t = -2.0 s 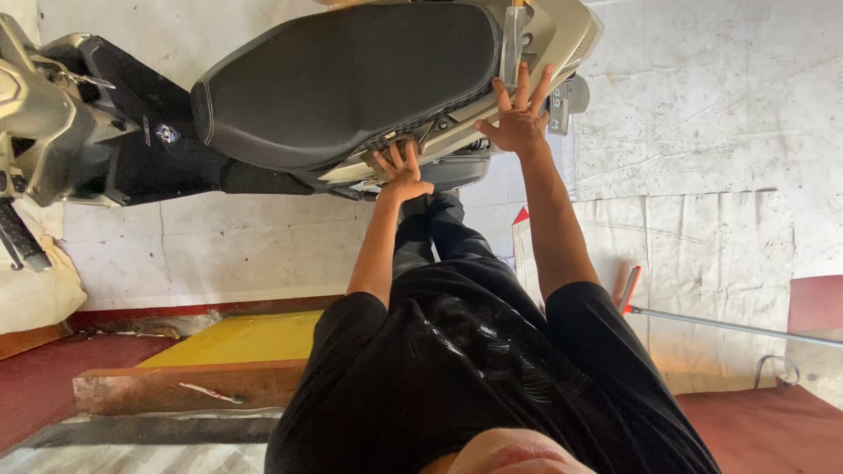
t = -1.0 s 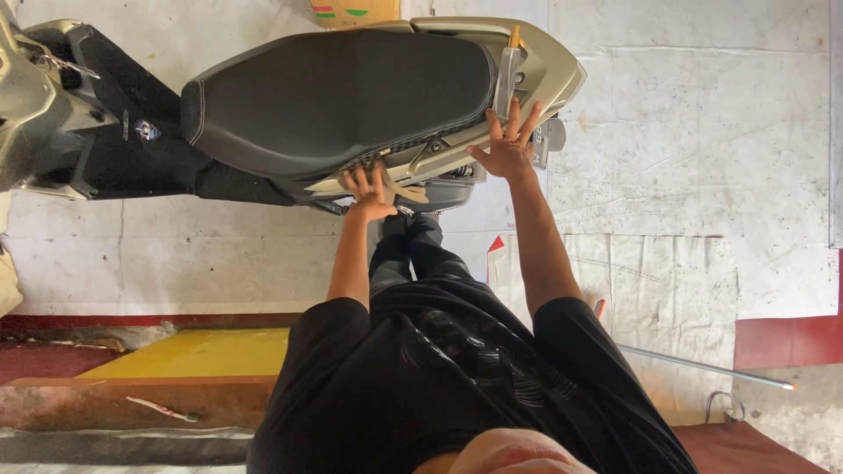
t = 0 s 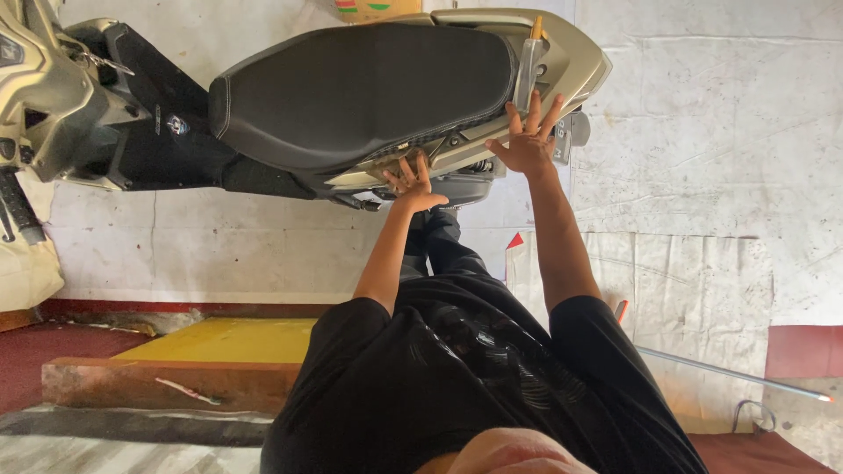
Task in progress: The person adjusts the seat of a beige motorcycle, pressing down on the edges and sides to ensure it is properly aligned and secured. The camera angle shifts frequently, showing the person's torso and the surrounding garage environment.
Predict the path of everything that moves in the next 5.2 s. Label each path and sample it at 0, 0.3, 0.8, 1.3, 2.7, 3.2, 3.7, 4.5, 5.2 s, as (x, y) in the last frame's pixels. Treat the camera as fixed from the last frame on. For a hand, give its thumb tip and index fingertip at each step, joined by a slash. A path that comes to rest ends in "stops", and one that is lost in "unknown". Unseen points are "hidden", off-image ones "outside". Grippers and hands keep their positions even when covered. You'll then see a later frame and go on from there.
left hand: (450, 200)/(419, 153) (419, 197)/(388, 157) (436, 202)/(413, 155) (438, 200)/(415, 154) (436, 202)/(414, 156) (398, 199)/(377, 154) (431, 200)/(408, 154) stops

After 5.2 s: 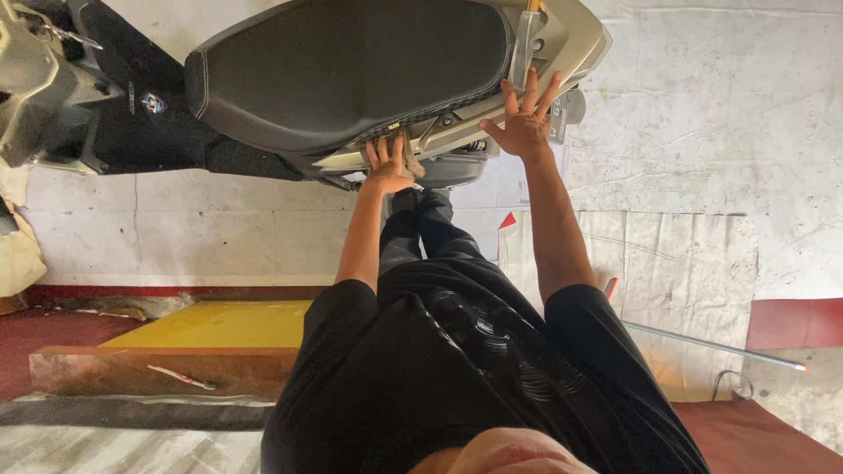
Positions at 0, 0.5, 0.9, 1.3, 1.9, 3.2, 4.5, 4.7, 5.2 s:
beige wiping cloth: (400, 157) (392, 160) (385, 170) (392, 153) (382, 164) (383, 159) (379, 160) (390, 159) (381, 164)
left hand: (413, 184)/(400, 131) (438, 179)/(422, 127) (394, 184)/(371, 141) (424, 187)/(408, 135) (429, 190)/(406, 141) (423, 189)/(398, 141) (411, 178)/(376, 132) (435, 178)/(413, 131) (408, 177)/(373, 136)

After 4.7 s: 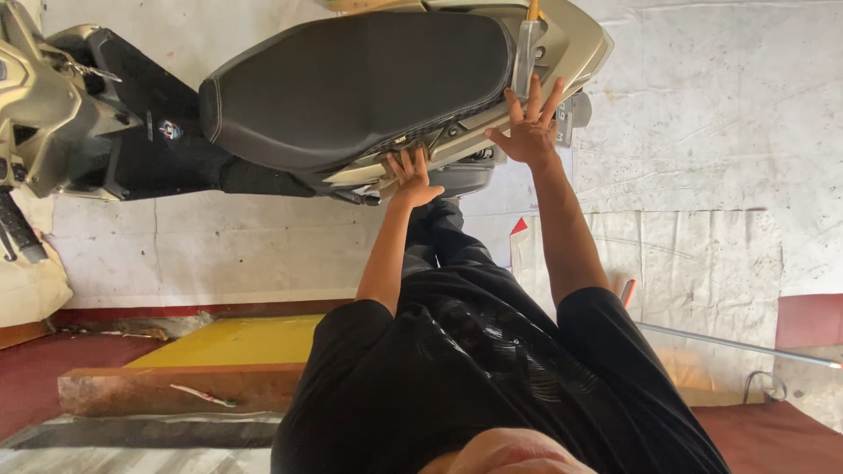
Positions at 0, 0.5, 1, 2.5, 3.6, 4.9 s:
left hand: (442, 189)/(418, 144) (414, 189)/(379, 150) (395, 199)/(382, 151) (392, 197)/(372, 154) (442, 180)/(429, 138) (421, 198)/(380, 154)

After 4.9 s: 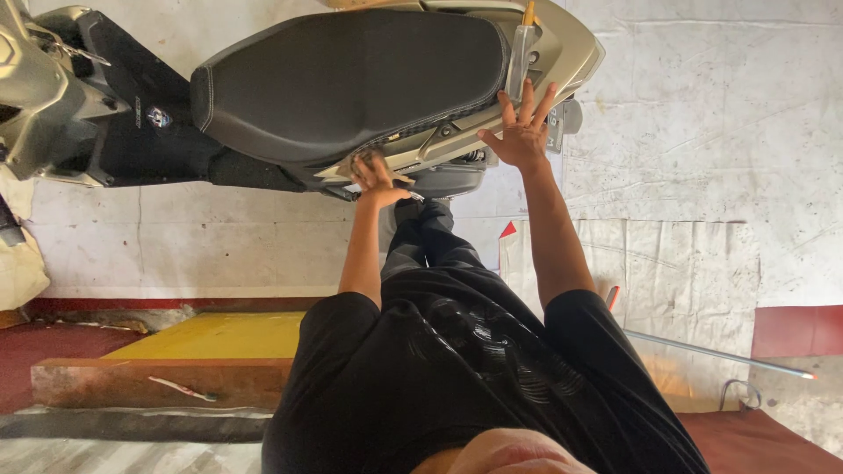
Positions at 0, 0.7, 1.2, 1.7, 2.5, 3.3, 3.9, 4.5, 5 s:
beige wiping cloth: (373, 169) (378, 171) (403, 167) (395, 163) (391, 163) (403, 165) (392, 169) (390, 170) (405, 158)
left hand: (413, 193)/(372, 148) (404, 194)/(369, 150) (418, 196)/(401, 150) (429, 196)/(409, 147) (429, 193)/(406, 143) (438, 199)/(424, 143) (413, 192)/(390, 143) (397, 194)/(387, 148) (434, 192)/(425, 140)

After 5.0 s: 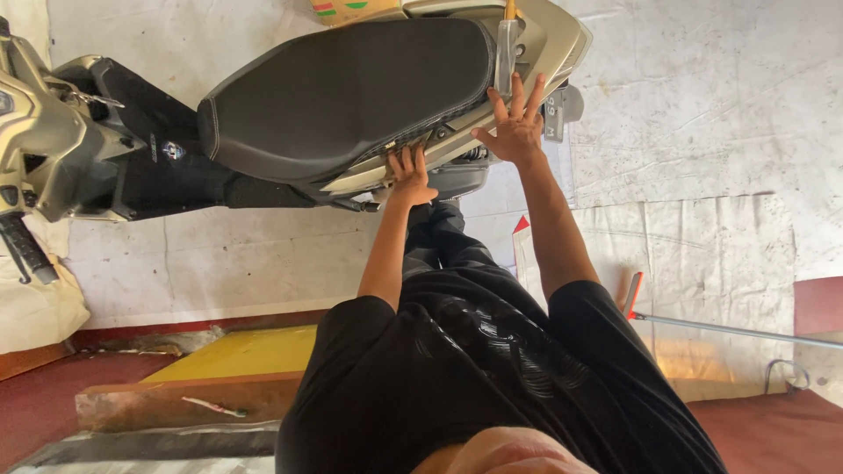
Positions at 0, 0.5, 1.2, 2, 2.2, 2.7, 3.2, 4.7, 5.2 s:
beige wiping cloth: (402, 165) (384, 174) (389, 170) (398, 184) (414, 173) (396, 191) (397, 181) (379, 156) (351, 179)
left hand: (433, 196)/(420, 145) (408, 198)/(388, 154) (404, 201)/(393, 154) (412, 194)/(389, 157) (452, 196)/(429, 148) (405, 201)/(384, 166) (411, 195)/(401, 160) (399, 172)/(382, 136) (382, 179)/(354, 152)
right hand: (472, 134)/(490, 90) (470, 135)/(488, 90) (469, 134)/(488, 89) (486, 140)/(505, 94) (484, 140)/(502, 92) (479, 144)/(499, 101) (475, 142)/(494, 101) (465, 145)/(458, 96) (463, 147)/(456, 101)

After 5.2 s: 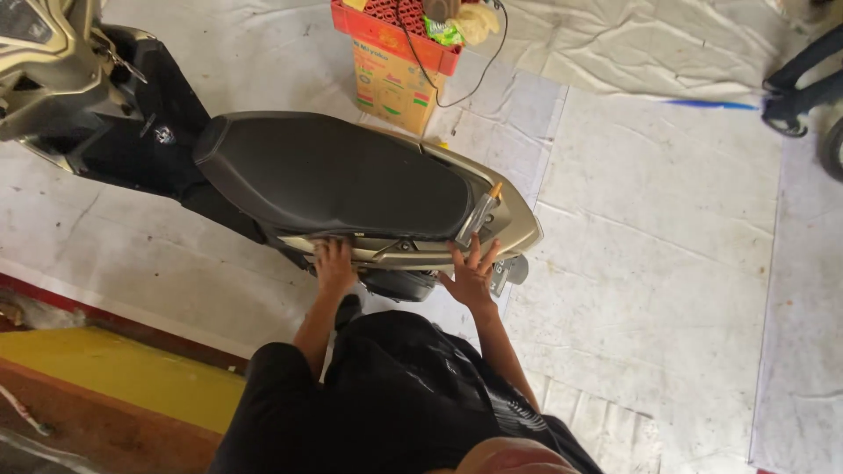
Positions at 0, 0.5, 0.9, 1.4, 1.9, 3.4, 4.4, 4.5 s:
beige wiping cloth: (331, 252) (344, 259) (344, 258) (348, 257) (339, 263) (360, 266) (331, 272) (330, 270)
left hand: (356, 265)/(346, 232) (347, 265)/(345, 233) (378, 272)/(381, 243) (377, 276)/(377, 244) (351, 276)/(343, 241) (358, 277)/(372, 248) (320, 277)/(323, 247) (325, 277)/(325, 244)
right hand: (437, 276)/(448, 241) (450, 276)/(461, 241) (450, 277)/(463, 248) (453, 275)/(467, 247) (449, 279)/(461, 244) (443, 283)/(448, 250) stops

